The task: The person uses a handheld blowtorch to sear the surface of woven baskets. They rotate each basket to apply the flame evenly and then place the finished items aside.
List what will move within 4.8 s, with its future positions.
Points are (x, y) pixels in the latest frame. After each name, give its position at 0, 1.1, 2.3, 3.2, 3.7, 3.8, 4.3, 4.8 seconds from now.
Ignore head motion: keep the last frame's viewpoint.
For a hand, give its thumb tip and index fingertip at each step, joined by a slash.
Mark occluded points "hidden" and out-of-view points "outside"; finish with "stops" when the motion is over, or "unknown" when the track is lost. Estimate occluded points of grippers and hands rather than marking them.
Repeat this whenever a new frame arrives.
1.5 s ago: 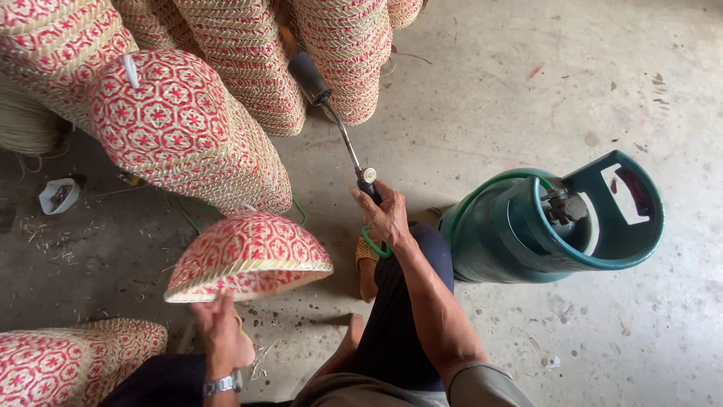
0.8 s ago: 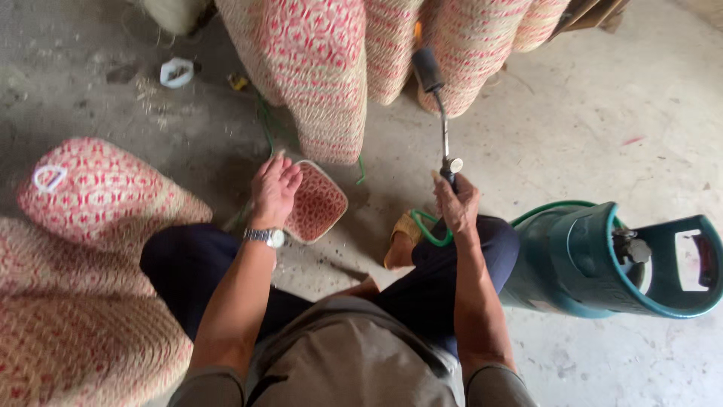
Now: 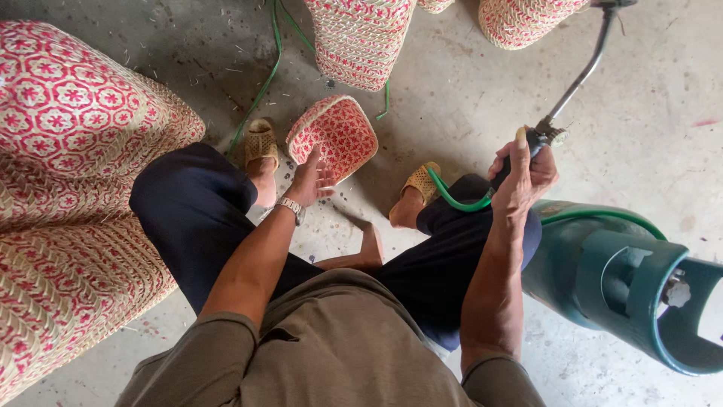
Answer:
handheld gas blowtorch: (561, 104) (557, 66) (407, 155) (437, 149) (433, 148) (426, 153) (395, 168) (405, 156)
red-patterned woven basket: (334, 138) (297, 151) (239, 116) (216, 99) (200, 62) (193, 54) (193, 31) (189, 33)
left hand: (316, 149)/(326, 166) (325, 159)/(321, 164) (159, 80)/(164, 121) (90, 77)/(121, 109) (112, 92)/(148, 61) (111, 91)/(147, 58) (140, 96)/(176, 54) (120, 105)/(152, 74)
right hand: (523, 134)/(515, 136) (509, 110)/(502, 115) (456, 200)/(461, 214) (473, 200)/(479, 217) (474, 199)/(478, 218) (469, 202)/(477, 221) (423, 217)/(444, 223) (436, 209)/(449, 215)

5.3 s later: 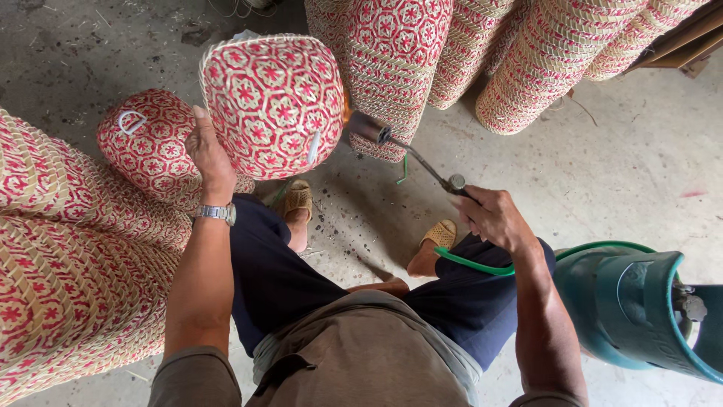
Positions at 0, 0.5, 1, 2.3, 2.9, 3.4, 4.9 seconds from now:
handheld gas blowtorch: (424, 162) (427, 152) (413, 159) (386, 159) (375, 179) (390, 181) (407, 161)
red-patterned woven basket: (275, 106) (292, 129) (297, 129) (294, 131) (286, 132) (281, 125) (313, 121)
left hand: (199, 111)/(212, 139) (225, 118)/(232, 149) (248, 122)/(252, 151) (271, 154)/(285, 153) (268, 153)/(280, 142) (246, 151)/(256, 138) (279, 122)/(290, 110)
right hand: (459, 198)/(461, 212) (457, 183)/(461, 203) (449, 192)/(452, 205) (418, 189)/(422, 198) (411, 206)/(412, 207) (425, 214)/(426, 217) (443, 188)/(459, 206)

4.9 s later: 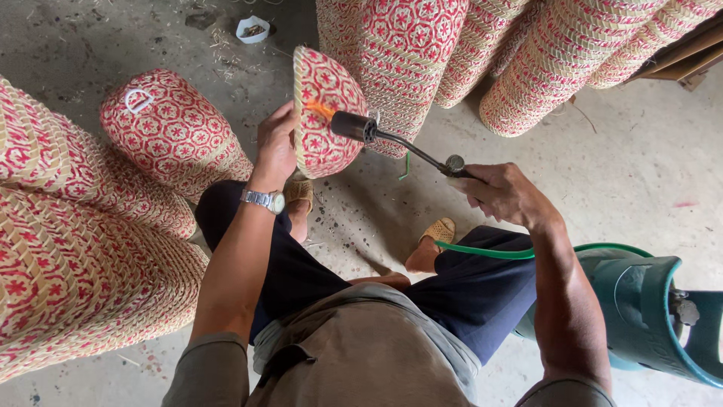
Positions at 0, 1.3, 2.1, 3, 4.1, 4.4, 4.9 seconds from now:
handheld gas blowtorch: (421, 155) (442, 140) (433, 95) (455, 94) (369, 181) (360, 177) (367, 164)
red-patterned woven basket: (328, 111) (289, 85) (327, 105) (357, 118) (348, 158) (336, 150) (343, 142)
left hand: (294, 109)/(304, 99) (294, 142)/(302, 133) (319, 182)/(332, 163) (369, 197)/(377, 179) (311, 180)/(307, 170) (305, 178)/(304, 163) (311, 175)/(305, 163)
right hand: (456, 183)/(470, 202) (474, 171)/(478, 193) (454, 125)/(459, 146) (421, 144)/(434, 161) (397, 216)/(404, 210) (385, 215)/(394, 201) (384, 200)/(395, 195)

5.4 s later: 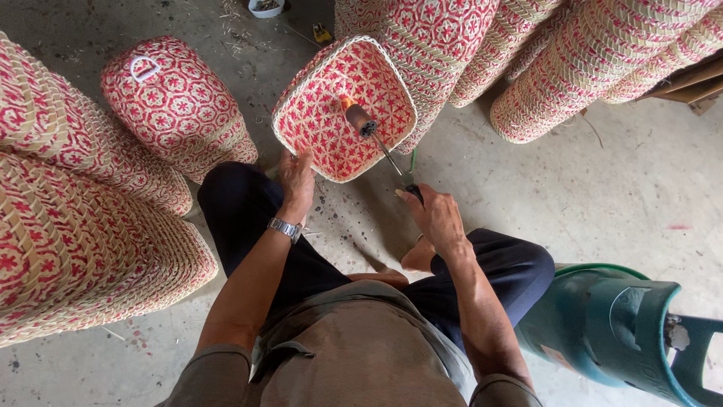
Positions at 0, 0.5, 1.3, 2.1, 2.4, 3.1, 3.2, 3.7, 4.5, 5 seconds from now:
handheld gas blowtorch: (389, 156) (386, 168) (380, 181) (429, 156) (442, 154) (455, 151) (449, 159) (441, 145) (417, 168) (462, 175)
red-patterned woven basket: (345, 110) (321, 82) (304, 78) (325, 86) (336, 91) (336, 104) (337, 109) (341, 128) (357, 125) (346, 106)
left hand: (309, 152)/(305, 138) (292, 137)/(288, 129) (291, 141)/(279, 131) (299, 134)/(292, 128) (302, 124)/(297, 111) (291, 100)/(293, 104) (292, 100)/(294, 105) (299, 108)/(297, 110) (312, 104)/(305, 109) (309, 72)/(316, 46)
right hand: (402, 194)/(415, 198) (404, 206)/(415, 202) (401, 217)/(414, 213) (445, 194)/(456, 197) (456, 191)/(466, 195) (468, 191)/(474, 199) (466, 195)/(468, 199) (457, 181)/(461, 187) (428, 202)/(439, 204) (484, 217)/(487, 240)

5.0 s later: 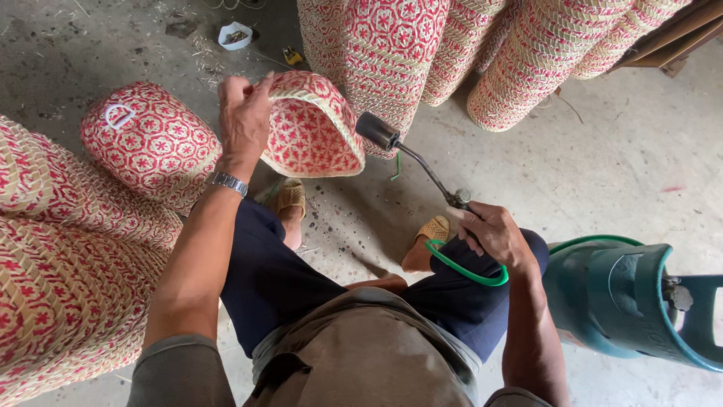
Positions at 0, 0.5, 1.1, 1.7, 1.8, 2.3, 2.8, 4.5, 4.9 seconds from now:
handheld gas blowtorch: (429, 173) (429, 168) (425, 165) (440, 152) (456, 139) (480, 112) (506, 99) (527, 98) (534, 95)
red-patterned woven basket: (311, 124) (307, 130) (319, 161) (251, 107) (232, 104) (137, 113) (148, 136) hidden (146, 140)
left hand: (270, 98)/(271, 73) (273, 99)/(280, 80) (288, 140)/(288, 146) (193, 140)/(208, 120) (179, 146)/(193, 124) (125, 166)/(137, 151) (160, 188)/(169, 179) unknown
right hand: (456, 210)/(464, 232) (454, 205)/(459, 225) (456, 199)/(458, 218) (459, 189)/(463, 212) (471, 183)/(471, 206) (486, 167)/(482, 178) (508, 162)/(504, 166) (522, 159)/(521, 168) (523, 154)/(525, 165)

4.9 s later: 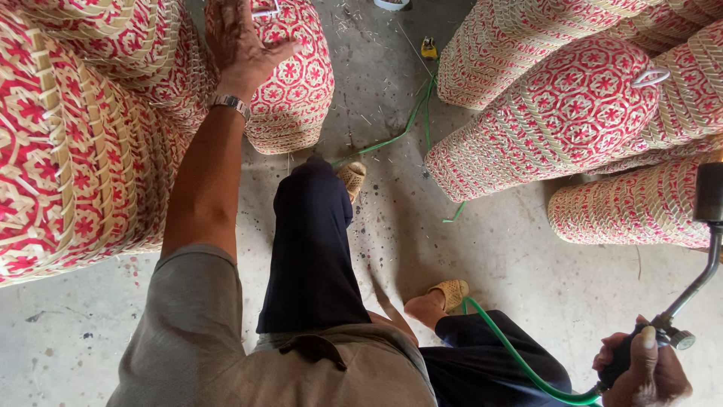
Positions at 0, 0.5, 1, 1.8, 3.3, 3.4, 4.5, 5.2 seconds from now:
handheld gas blowtorch: (700, 280) (682, 277) (689, 281) (702, 302) (633, 259) (631, 263) (572, 272) (692, 302)
small stack of nested woven baskets: (594, 96) (594, 96) (594, 96) (594, 96) (528, 91) (485, 153) (448, 280) (408, 257)
red-patterned woven basket: hidden hidden hidden hidden hidden hidden (490, 312) (546, 281)
left hand: (296, 49)/outside (294, 58)/outside (317, 105)/(335, 82) (516, 104)/(519, 82) (505, 2)/(506, 14) (450, 83)/(458, 88) (471, 243)/(478, 236) (393, 213)/(403, 204)
right hand: (646, 327)/(629, 328) (631, 330)/(617, 328) (631, 334)/(614, 329) (632, 315)/(609, 319) (572, 279)/(563, 270) (564, 278)/(557, 264) (502, 290)/(523, 275) (605, 290)/(625, 288)

